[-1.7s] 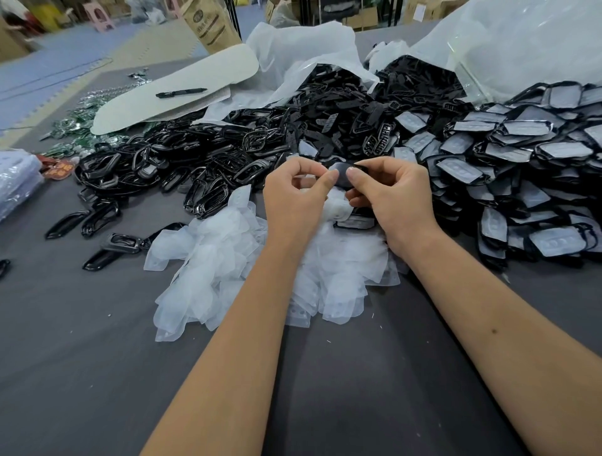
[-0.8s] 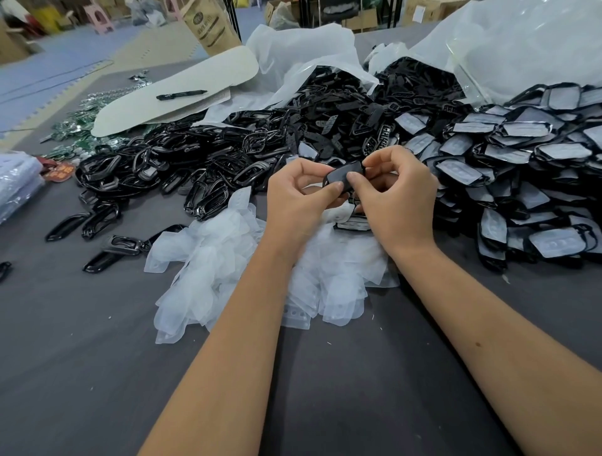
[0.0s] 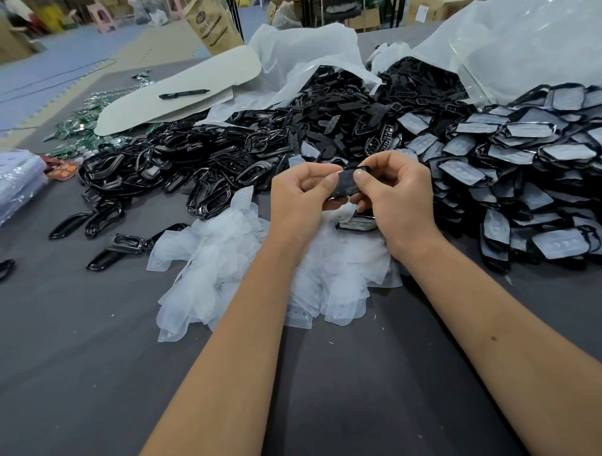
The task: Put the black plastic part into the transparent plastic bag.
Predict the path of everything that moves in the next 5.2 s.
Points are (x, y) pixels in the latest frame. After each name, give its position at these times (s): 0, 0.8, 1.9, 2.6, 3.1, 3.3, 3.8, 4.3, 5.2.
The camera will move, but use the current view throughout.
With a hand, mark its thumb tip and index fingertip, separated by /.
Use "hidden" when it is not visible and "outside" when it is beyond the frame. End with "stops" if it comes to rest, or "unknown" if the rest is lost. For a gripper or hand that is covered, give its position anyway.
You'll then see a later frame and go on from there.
black key fob shell with translucent pad: (345, 181) (333, 181) (333, 163) (339, 177) (412, 150) (483, 125) (448, 147) hidden hidden
left hand: (332, 182)/(338, 178) (323, 184)/(329, 173) (321, 167)/(328, 169) (329, 175)/(338, 176) (395, 172)/(400, 147) (448, 150)/(467, 115) (432, 159)/(443, 149) (243, 190)/(248, 167) (273, 140)/(269, 177)
right hand: (358, 176)/(360, 174) (344, 173)/(340, 168) (345, 183)/(348, 161) (350, 184)/(351, 162) (435, 159)/(418, 141) (522, 127)/(496, 114) (473, 130)/(441, 132) (298, 189)/(290, 192) (357, 161)/(355, 169)

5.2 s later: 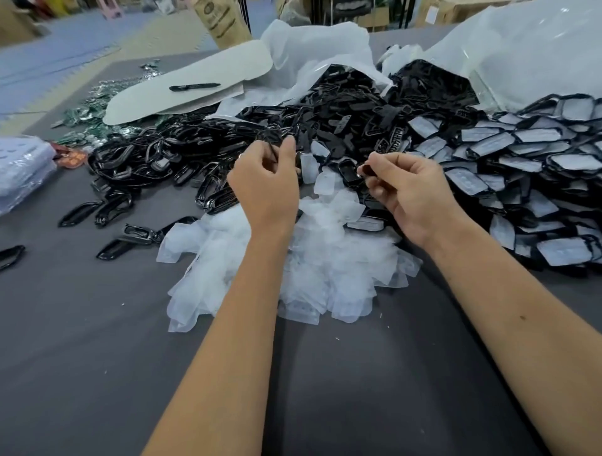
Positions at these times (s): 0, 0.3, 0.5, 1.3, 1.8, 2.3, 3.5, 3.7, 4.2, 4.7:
glossy black plastic frame: (276, 152) (314, 170) (318, 173) (327, 178) (332, 182) (336, 184) (348, 183) (357, 180) (356, 179) (319, 172)
black plastic button insert: (367, 170) (371, 171) (367, 173) (367, 169) (378, 165) (356, 177) (350, 182) (358, 179) (356, 178) (322, 171)
left hand: (287, 138)/(281, 175) (336, 168)/(315, 155) (336, 166)/(322, 156) (321, 168)/(323, 170) (334, 173)/(330, 179) (330, 175)/(327, 166) (339, 167)/(343, 167) (346, 181)/(345, 165) (344, 182)/(346, 174) (318, 177)/(314, 173)
right hand: (368, 162)/(366, 170) (371, 180)/(372, 162) (360, 181)/(371, 168) (375, 168)/(366, 162) (380, 164)/(373, 155) (367, 171)/(370, 171) (360, 183)/(372, 185) (363, 179)/(387, 170) (361, 174)/(372, 187) (323, 244)/(343, 225)

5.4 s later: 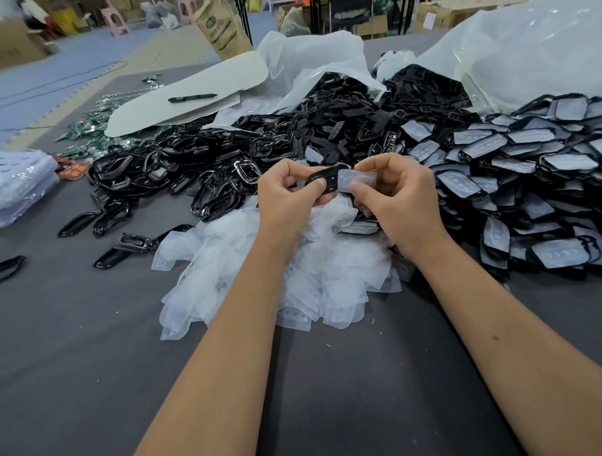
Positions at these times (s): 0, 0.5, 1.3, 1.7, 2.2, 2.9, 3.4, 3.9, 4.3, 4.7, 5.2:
glossy black plastic frame: (326, 179) (328, 182) (345, 183) stops
translucent plastic pad: (357, 181) (355, 175) (347, 183) (345, 185) stops
left hand: (321, 187)/(315, 183) (323, 189)/(317, 177) (332, 189)/(337, 179) (338, 188)/(334, 176) (338, 187)/(335, 178) (337, 186)/(333, 181) (340, 190)/(331, 184) (339, 190)/(329, 186) (337, 189)/(328, 182) (336, 189)/(332, 184) (331, 181)/(332, 181)
right hand: (352, 186)/(358, 174) (360, 173)/(362, 172) (358, 171)/(367, 179) (355, 174)/(364, 181) (353, 177)/(367, 181) (356, 175)/(359, 183) (358, 178)/(357, 187) (352, 182)/(357, 187) (362, 176)/(354, 183) (361, 181)/(356, 187) (355, 176)/(355, 183)

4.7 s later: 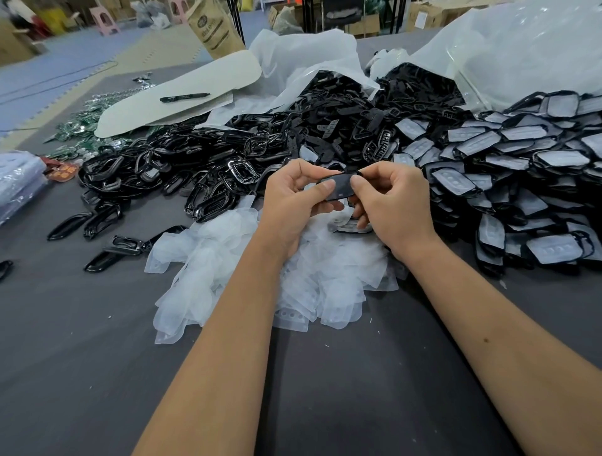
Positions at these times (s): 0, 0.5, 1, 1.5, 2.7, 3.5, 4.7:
glossy black plastic frame: (340, 185) (338, 185) (331, 184) (332, 165) (331, 167) (339, 174) hidden
left hand: (331, 188)/(327, 183) (326, 180)/(327, 180) (326, 188)/(321, 181) (326, 176)/(320, 177) (322, 168)/(325, 177) (328, 176)/(332, 177) (368, 175)/(369, 182)
right hand: (356, 179)/(351, 185) (351, 175)/(350, 182) (342, 179)/(344, 172) (343, 172)/(342, 179) (346, 179)/(346, 160) (349, 181)/(350, 157) (397, 151)/(374, 150)

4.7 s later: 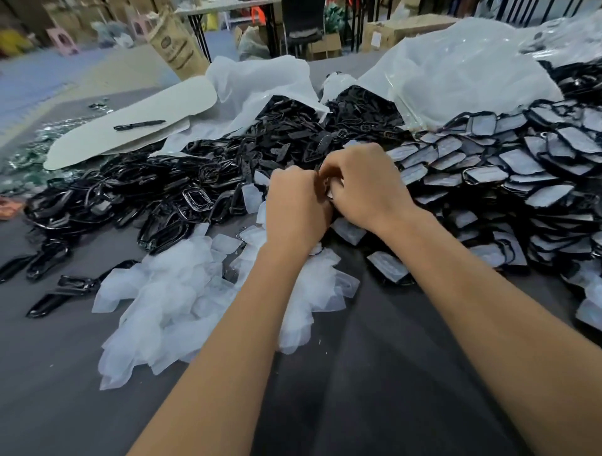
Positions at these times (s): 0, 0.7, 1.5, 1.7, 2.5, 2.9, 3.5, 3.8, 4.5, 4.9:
glossy black plastic frame: hidden hidden (219, 182) (240, 200) (245, 209) (255, 215) (263, 213) (272, 214) (286, 211) (288, 208)
black plastic button insert: hidden hidden (290, 180) (283, 211) (286, 206) (281, 206) (306, 197) (290, 203) stops
left hand: (315, 197)/(316, 204) (264, 196)/(271, 192) (219, 188)/(215, 212) (246, 204)/(229, 220) (233, 202)/(244, 197) (241, 201)/(240, 198) (245, 204)/(253, 203) (261, 204)/(252, 213) (279, 215)/(277, 209) (282, 213)/(275, 211)
right hand: (339, 175)/(319, 174) (322, 176)/(305, 174) (289, 181)/(286, 179) (285, 217)/(283, 210) (291, 213)/(290, 198) (285, 218)/(288, 199) (309, 192)/(295, 176) (301, 200)/(291, 191) (293, 209)/(302, 207) (294, 208)/(301, 205)

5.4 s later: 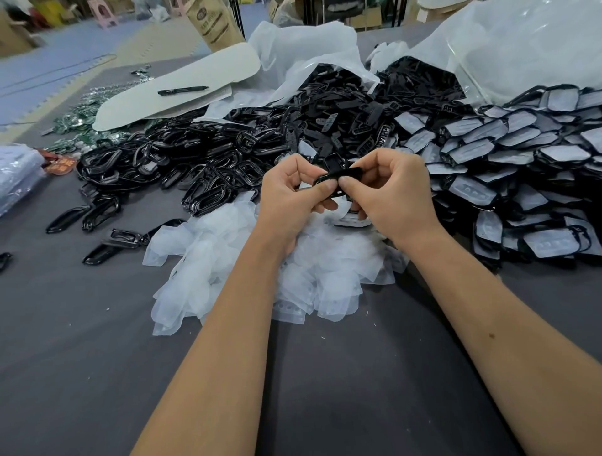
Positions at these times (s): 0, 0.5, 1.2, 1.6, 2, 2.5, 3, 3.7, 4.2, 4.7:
glossy black plastic frame: (338, 180) (325, 176) (310, 176) (261, 159) (300, 166) (326, 181) (321, 182) (331, 180) stops
black plastic button insert: (339, 179) (326, 175) (311, 175) (263, 158) (302, 166) (328, 181) hidden hidden hidden hidden
translucent plastic pad: hidden hidden hidden hidden (348, 167) (350, 165) (335, 178) (336, 181) stops
left hand: (333, 187)/(319, 184) (320, 185)/(308, 179) (304, 186)/(293, 175) (263, 166)/(247, 161) (295, 175)/(296, 158) (322, 187)/(324, 173) (305, 157)/(328, 171) (328, 186)/(332, 174) stops
right hand: (344, 180)/(353, 177) (334, 178)/(340, 176) (321, 180)/(326, 175) (256, 255)/(275, 243) (336, 174)/(352, 178) (356, 160)/(356, 155) (351, 172)/(348, 166) (346, 171)/(353, 174) (347, 173)/(352, 177) (353, 170)/(357, 177)

